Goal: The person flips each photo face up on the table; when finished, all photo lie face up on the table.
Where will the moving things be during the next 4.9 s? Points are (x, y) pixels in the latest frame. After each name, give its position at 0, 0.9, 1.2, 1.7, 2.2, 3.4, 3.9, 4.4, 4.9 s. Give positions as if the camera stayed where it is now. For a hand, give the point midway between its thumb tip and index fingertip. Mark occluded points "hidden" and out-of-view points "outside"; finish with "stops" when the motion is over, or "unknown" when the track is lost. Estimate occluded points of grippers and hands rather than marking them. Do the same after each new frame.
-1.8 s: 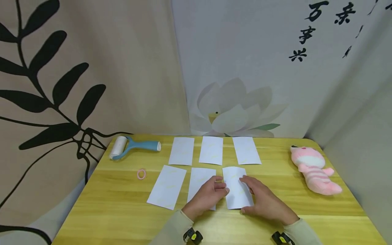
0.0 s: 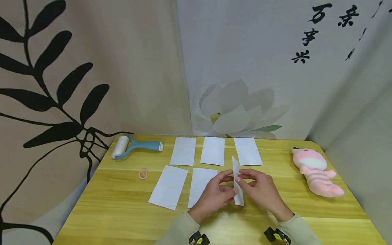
family photo print: (238, 181) (242, 179) (244, 180) (242, 181) (244, 184) (247, 187) stops
left hand: (233, 178) (236, 178) (228, 177) (229, 180) (227, 181) (230, 182) (231, 183) (217, 182) (198, 178)
right hand: (233, 175) (241, 174) (244, 174) (243, 176) (248, 175) (256, 181) (257, 182) (245, 177) (226, 176)

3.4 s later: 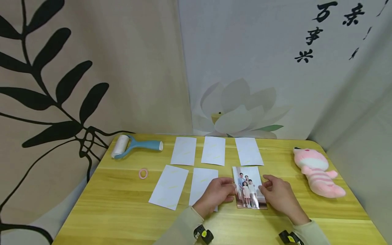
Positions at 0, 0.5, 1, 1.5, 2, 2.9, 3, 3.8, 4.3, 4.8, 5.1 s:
dog photo print: (204, 188) (204, 188) (204, 188) (204, 188) (204, 188) (206, 188) (206, 188) (206, 186) (205, 183) (208, 180) (210, 179)
left hand: (232, 183) (232, 183) (219, 182) (199, 178) (189, 180) (192, 179) (192, 179) (194, 183) (195, 177) (206, 175) (213, 178)
right hand: (257, 181) (258, 183) (246, 177) (227, 176) (214, 181) (205, 197) (205, 197) (205, 194) (203, 182) (205, 175) (206, 174)

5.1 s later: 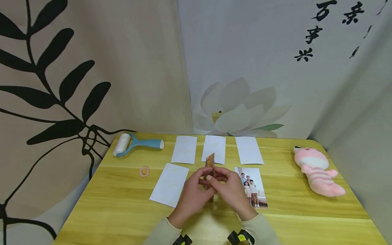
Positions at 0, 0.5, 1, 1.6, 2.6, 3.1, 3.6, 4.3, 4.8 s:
dog photo print: (210, 177) (212, 178) (213, 180) (212, 182) (213, 185) stops
left hand: (213, 176) (215, 179) (197, 174) (197, 177) (197, 178) (196, 178) (187, 173) (160, 170) (160, 171)
right hand: (206, 172) (211, 173) (216, 173) (221, 170) (222, 177) (222, 176) (212, 173) (190, 175) (178, 182)

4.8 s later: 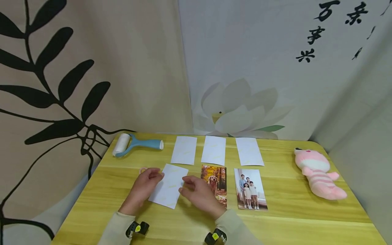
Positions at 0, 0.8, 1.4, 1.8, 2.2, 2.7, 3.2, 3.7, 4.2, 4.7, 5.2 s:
family photo print: (169, 186) (172, 186) (172, 184) (172, 185) (172, 183) (175, 181) (181, 179) (185, 179) (181, 180) (178, 181) (176, 182)
left hand: (159, 172) (161, 174) (159, 174) (161, 177) (162, 177) (168, 172) (182, 175) (190, 180) (170, 170) (168, 178) (161, 179)
right hand: (178, 183) (171, 196) (173, 193) (172, 194) (172, 192) (175, 178) (180, 171) (183, 174) (185, 173) (184, 173) (187, 178)

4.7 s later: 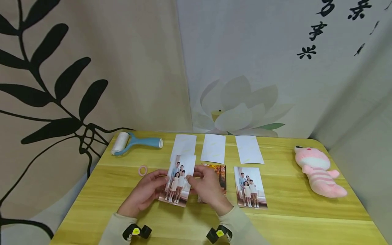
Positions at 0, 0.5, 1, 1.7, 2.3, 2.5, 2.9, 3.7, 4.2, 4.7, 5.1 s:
left hand: (167, 176) (161, 178) (159, 180) (160, 178) (161, 174) (166, 173) (180, 170) (212, 163) (224, 159) (230, 155) (235, 152)
right hand: (183, 172) (186, 177) (183, 186) (183, 184) (185, 183) (189, 183) (204, 178) (236, 162) (245, 157) stops

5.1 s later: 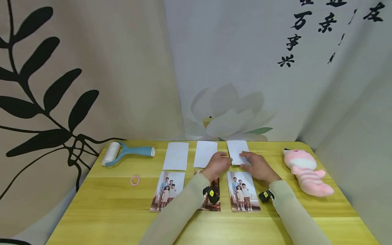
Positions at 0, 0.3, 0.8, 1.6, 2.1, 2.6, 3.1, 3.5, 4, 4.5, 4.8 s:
man's portrait photo print: (239, 152) (239, 152) (239, 150) (238, 142) (239, 148) (237, 151) (237, 154) (236, 150) (237, 148) (235, 154) (235, 154)
left hand: (226, 157) (230, 157) (232, 155) (240, 152) (242, 159) (224, 157) stops
right hand: (237, 159) (236, 159) (237, 157) (239, 143) (239, 149) (241, 150) (242, 153) stops

